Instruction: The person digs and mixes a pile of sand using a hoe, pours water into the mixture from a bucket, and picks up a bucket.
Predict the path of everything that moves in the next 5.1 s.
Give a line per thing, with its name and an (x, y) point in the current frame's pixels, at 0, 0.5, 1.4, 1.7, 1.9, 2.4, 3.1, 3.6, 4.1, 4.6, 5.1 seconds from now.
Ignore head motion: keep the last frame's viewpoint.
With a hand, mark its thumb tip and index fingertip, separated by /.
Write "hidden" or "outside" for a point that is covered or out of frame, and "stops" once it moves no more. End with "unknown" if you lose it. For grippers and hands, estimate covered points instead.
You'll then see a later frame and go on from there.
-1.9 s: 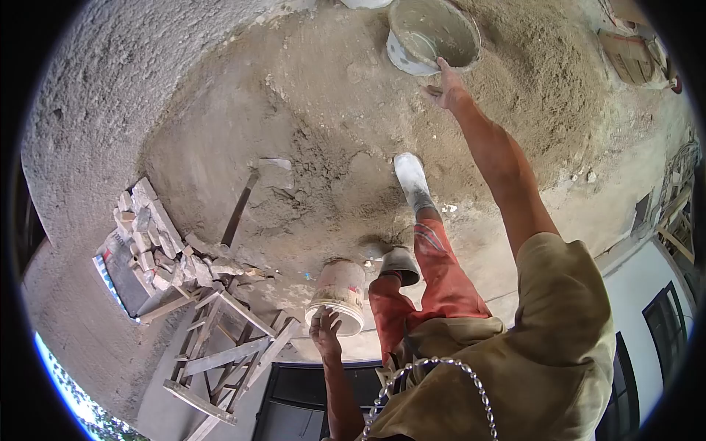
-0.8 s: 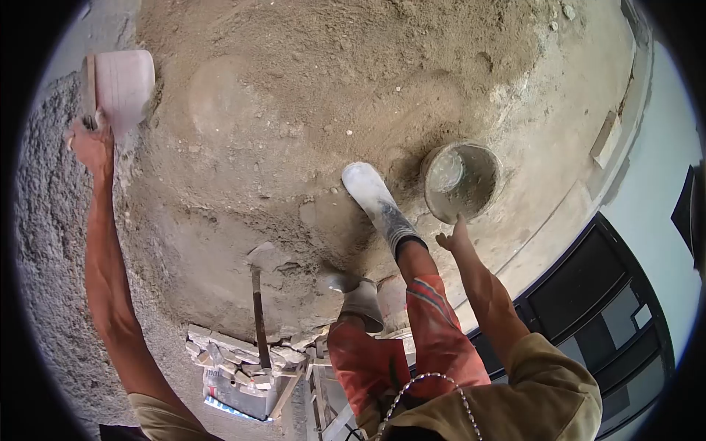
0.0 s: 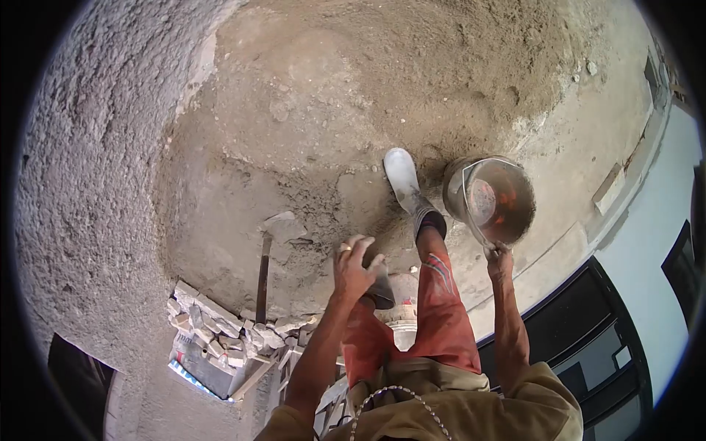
pink bucket: (496, 201) (475, 190) stops
hoe with wooden handle: (265, 265) (265, 265) (265, 249) (227, 168) (247, 106) (266, 134) (292, 67) (330, 101) (237, 170) (269, 150) (311, 26)
left hand: (381, 257)/(373, 240) (259, 316)/(273, 311) (291, 347)/(291, 343) (235, 350)/(227, 330) (199, 206)/(197, 182) (249, 137)/(246, 140) (263, 145)/(259, 117) (299, 163)/(294, 154) (229, 248)/(225, 239) (263, 219)/(259, 214) (308, 51)/(303, 52)
right hand: (498, 240)/(498, 237) (476, 304)/(474, 300) (288, 371)/(292, 347) (228, 365)/(240, 338) (185, 279)/(207, 259) (213, 250)/(221, 245) (227, 225)/(240, 217) (240, 225)/(246, 227) (208, 290)/(212, 287) (229, 266)/(234, 264) (245, 142)/(251, 142)

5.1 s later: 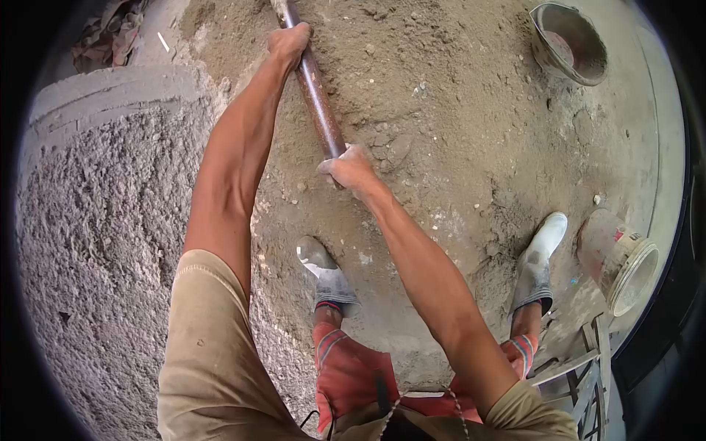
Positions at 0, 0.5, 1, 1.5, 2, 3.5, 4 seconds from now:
hoe with wooden handle: (303, 61) (353, 223) (230, 133) (303, 240) (343, 277) (453, 71) (433, 165)
left hand: (306, 32)/(304, 41) (374, 257)/(368, 256) (230, 116)/(234, 115) (321, 246)/(322, 251) (378, 309)/(376, 310) (480, 75)/(459, 72) (442, 197)/(434, 200)
right hand: (326, 167)/(336, 166) (386, 365)/(395, 362) (323, 241)/(334, 216) (377, 340)/(386, 329) (417, 395)/(425, 386) (469, 231)/(480, 219) (430, 322)/(438, 320)

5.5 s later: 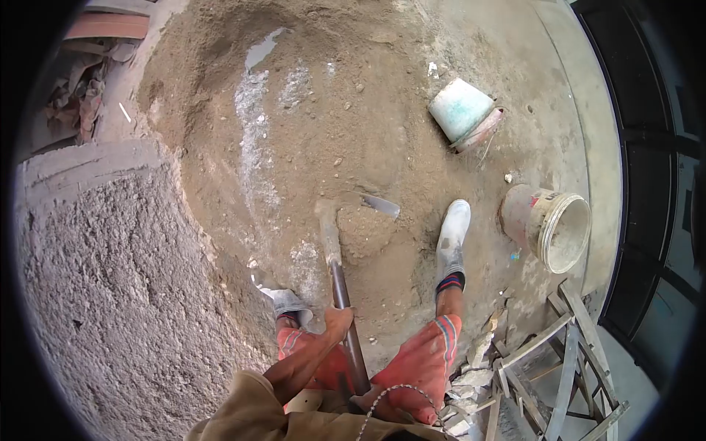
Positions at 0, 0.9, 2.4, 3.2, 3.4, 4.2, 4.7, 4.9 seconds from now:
hoe with wooden handle: (339, 281) (289, 208) (316, 322) (190, 202) (210, 243) (264, 273) (333, 232) (340, 272)
left hand: (349, 310)/(347, 309) (303, 227)/(303, 229) (335, 330)/(337, 334) (200, 195)/(202, 197) (224, 248)/(226, 251) (295, 295)/(292, 297) (349, 251)/(347, 254) (358, 288)/(356, 291)
right hand: (357, 388)/(364, 386) (327, 312)/(335, 307) (362, 394)/(370, 385) (223, 258)/(228, 252) (261, 309)/(268, 301) (333, 366)/(342, 357) (361, 336)/(369, 326) (366, 372)/(373, 365)

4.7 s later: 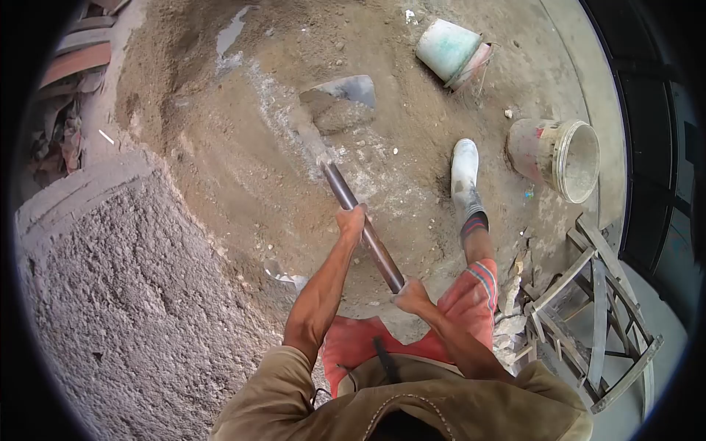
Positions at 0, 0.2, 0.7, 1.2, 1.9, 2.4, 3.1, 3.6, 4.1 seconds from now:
hoe with wooden handle: (342, 190) (358, 230) (404, 100) (394, 187) (231, 152) hidden (266, 98) (258, 74) (289, 65)
left hand: (363, 206)/(361, 211) (380, 244)/(378, 248) (406, 109)/(406, 114) (406, 210)/(401, 213) (357, 189)/(332, 183) unknown
right hand: (392, 296)/(399, 284) (405, 335)/(410, 326) (433, 195)/(432, 194) (400, 303)/(405, 301) (432, 328)/(423, 305) (259, 25)/(267, 21) (295, 214)/(307, 226) (333, 202)/(349, 188) (332, 143)/(341, 134)

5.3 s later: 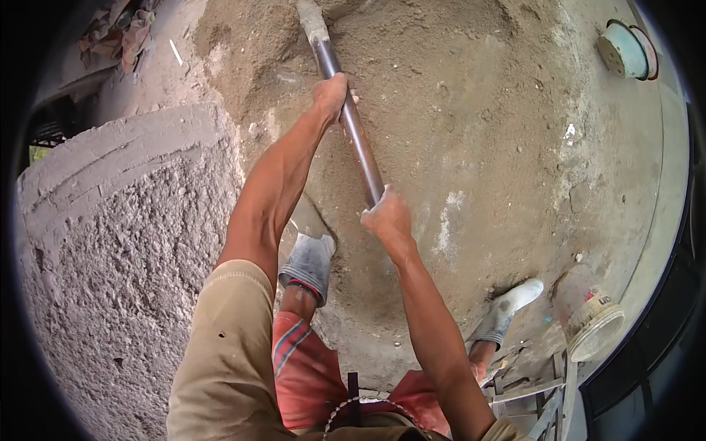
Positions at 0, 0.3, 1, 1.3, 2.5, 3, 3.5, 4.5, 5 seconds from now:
hoe with wooden handle: (340, 94) (359, 182) (391, 364) (290, 165) (326, 185) (196, 65) (234, 151) (375, 350) (338, 306)
left hand: (349, 82)/(348, 86) (370, 174)/(369, 177) (408, 372)/(408, 374) (298, 141)/(297, 146) (364, 220)/(361, 219) (217, 65)/(224, 74) (262, 160)/(255, 164) (393, 352)/(391, 354) (340, 288)/(341, 291)
right hand: (373, 209)/(386, 195) (390, 298)/(401, 286) outside/(449, 436) (351, 275)/(363, 255) (415, 329)/(425, 315) (218, 116)/(227, 101) (283, 238)/(292, 221) (441, 436)/(452, 426) (401, 390)/(409, 378)

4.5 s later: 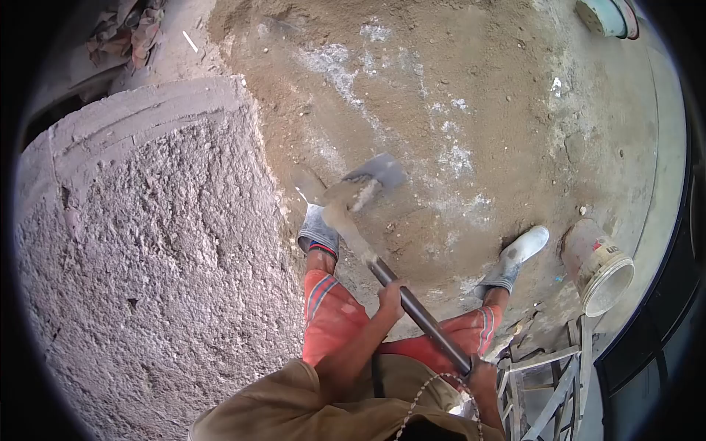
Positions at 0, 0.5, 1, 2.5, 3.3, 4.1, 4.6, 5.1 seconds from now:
hoe with wooden handle: (388, 278) (352, 235) (493, 185) (449, 256) (428, 336) (274, 324) (215, 300) (63, 127)
left hand: (406, 280)/(404, 283) (354, 223)/(355, 226) (509, 201)/(496, 190) (458, 246)/(456, 246) (428, 321)/(427, 320) (252, 304)/(257, 305) (188, 262)/(198, 264) (67, 65)/(70, 73)
right hand: (460, 375)/(471, 364) (416, 319)/(423, 306) (497, 318)/(506, 308) (452, 360)/(458, 353) (416, 394)/(418, 389) (366, 423)/(379, 415) outside outside

